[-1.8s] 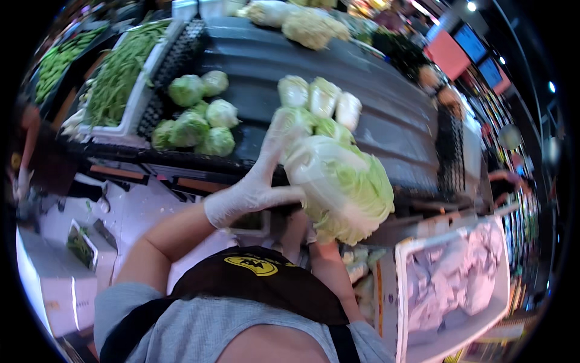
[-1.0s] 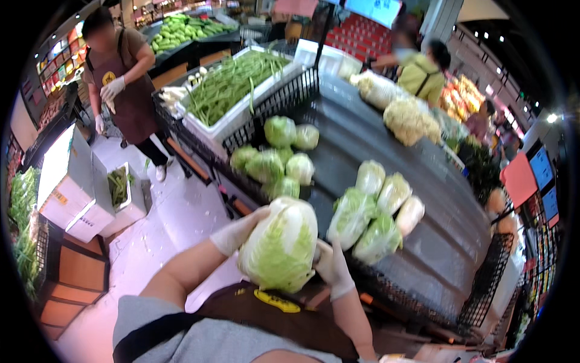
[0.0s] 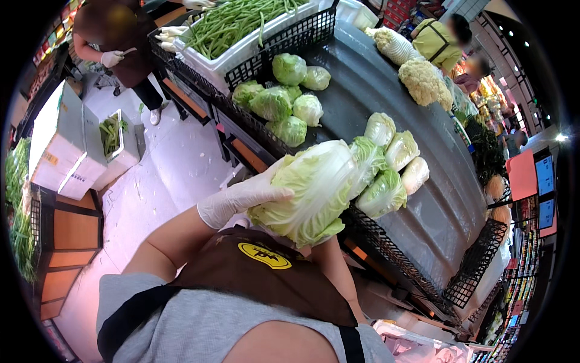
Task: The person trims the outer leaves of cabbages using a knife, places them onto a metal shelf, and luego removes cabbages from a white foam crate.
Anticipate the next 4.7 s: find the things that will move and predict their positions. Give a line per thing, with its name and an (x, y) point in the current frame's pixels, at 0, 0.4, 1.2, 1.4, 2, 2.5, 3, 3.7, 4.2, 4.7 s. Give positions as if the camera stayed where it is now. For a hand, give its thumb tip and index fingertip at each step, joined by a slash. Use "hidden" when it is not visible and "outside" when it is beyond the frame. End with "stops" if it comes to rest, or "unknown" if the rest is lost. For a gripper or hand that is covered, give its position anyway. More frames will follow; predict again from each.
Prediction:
large napa cabbage: (306, 192) (262, 162) (220, 142) (213, 133) (211, 129) (191, 128) (235, 147) (256, 166) (231, 143) hidden
small roll of plastic wrap: hidden (337, 154) (316, 163) (288, 187) (270, 196) (299, 190) (302, 173) (313, 180) (316, 165) (295, 187)
left hand: (294, 195)/(292, 159) (237, 161)/(262, 149) (200, 131)/(236, 115) (203, 122)/(240, 107) (201, 125)/(242, 112) (195, 122)/(232, 109) (212, 134)/(248, 122) (222, 149)/(257, 138) (204, 140)/(239, 126) unknown
right hand: (341, 183)/(316, 169) (349, 164)/(345, 136) (315, 174)/(324, 136) (290, 194)/(292, 149) (261, 187)/(258, 179) (298, 189)/(303, 166) (297, 187)/(295, 147) (301, 187)/(289, 167) (319, 175)/(318, 132) (293, 201)/(281, 153)

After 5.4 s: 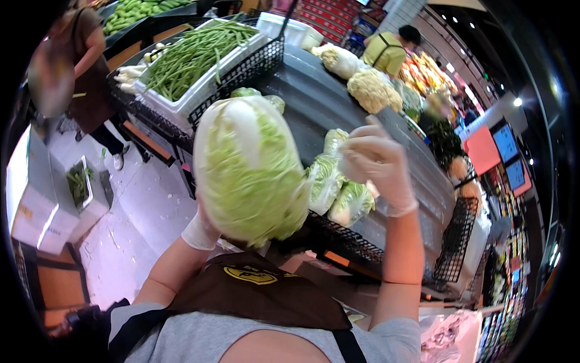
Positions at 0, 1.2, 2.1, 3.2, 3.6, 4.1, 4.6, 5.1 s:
large napa cabbage: hidden (261, 146) (262, 231) (253, 216) (276, 246) (223, 234) (249, 241) (242, 235)
small roll of plastic wrap: (352, 165) hidden (237, 208) hidden hidden (263, 238) (288, 239) (296, 252)
right hand: (348, 157)/(345, 151) (287, 175)/(254, 149) (232, 223)/(239, 211) (326, 213)/(322, 199) (294, 219)/(295, 206) (253, 245)/(254, 224) (283, 242)/(282, 221) (268, 229)/(274, 226)

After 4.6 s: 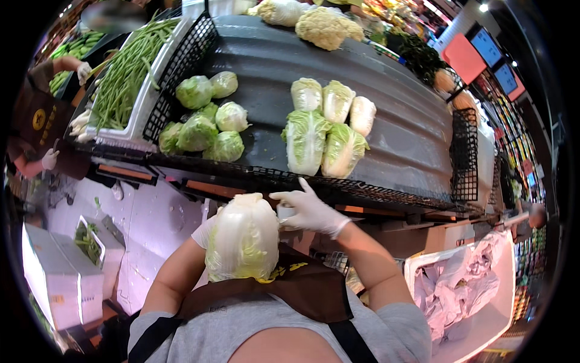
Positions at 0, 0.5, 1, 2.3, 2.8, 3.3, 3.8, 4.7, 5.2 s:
large napa cabbage: (243, 240) (236, 234) (251, 203) (375, 159) (397, 174) stops
small roll of plastic wrap: (287, 216) (301, 226) (313, 236) (370, 248) (408, 346) outside outside (404, 361) (408, 342)
pale green napa cabbage: hidden hidden hidden hidden hidden hidden hidden (436, 302) (426, 332)
sheet of pale pink wrapping paper: hidden hidden hidden hidden hidden (437, 309) (434, 316) (448, 295) (430, 321)
crumpled pale pink paper: (453, 290) (453, 290) (453, 290) (453, 290) (440, 303) (496, 294) (485, 255) stops
left hand: (265, 218)/(263, 216) (244, 210)/(257, 216) (234, 187)/(265, 179) (359, 166)/(380, 173) (417, 309)/(448, 300) (502, 292)/(505, 287) (430, 324)/(443, 329) (450, 286)/(470, 281) (434, 296)/(439, 288)
right hand: (284, 221)/(275, 200) (267, 209)/(273, 204) (311, 229)/(309, 214) (367, 245)/(372, 233) (407, 346)/(418, 340) outside/(414, 361) outside/(413, 358) (403, 359)/(416, 352) (422, 340)/(420, 338)

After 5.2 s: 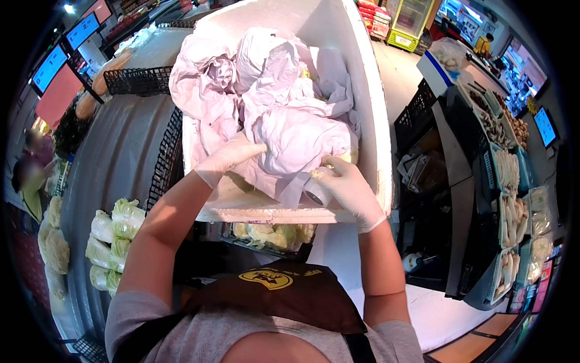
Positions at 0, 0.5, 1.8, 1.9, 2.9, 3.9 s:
small roll of plastic wrap: (318, 190) (321, 187) (377, 199) (376, 198) hidden hidden
pale green napa cabbage: (317, 147) (317, 148) (319, 173) (319, 173) (217, 36) (121, 136)
sheet of pale pink wrapping paper: (299, 145) (291, 137) (257, 134) (257, 134) (273, 150) (278, 80)
left hand: (264, 141)/(261, 125) (290, 168)/(302, 141) (328, 178)/(331, 154) (326, 179)/(328, 155) (157, 19)/(193, 1) (60, 105)/(79, 85)
right hand: (315, 173)/(323, 160) (315, 170)/(322, 159) (385, 187)/(385, 169) (384, 187)/(384, 169) (324, 88)/(304, 75) (306, 93)/(308, 88)

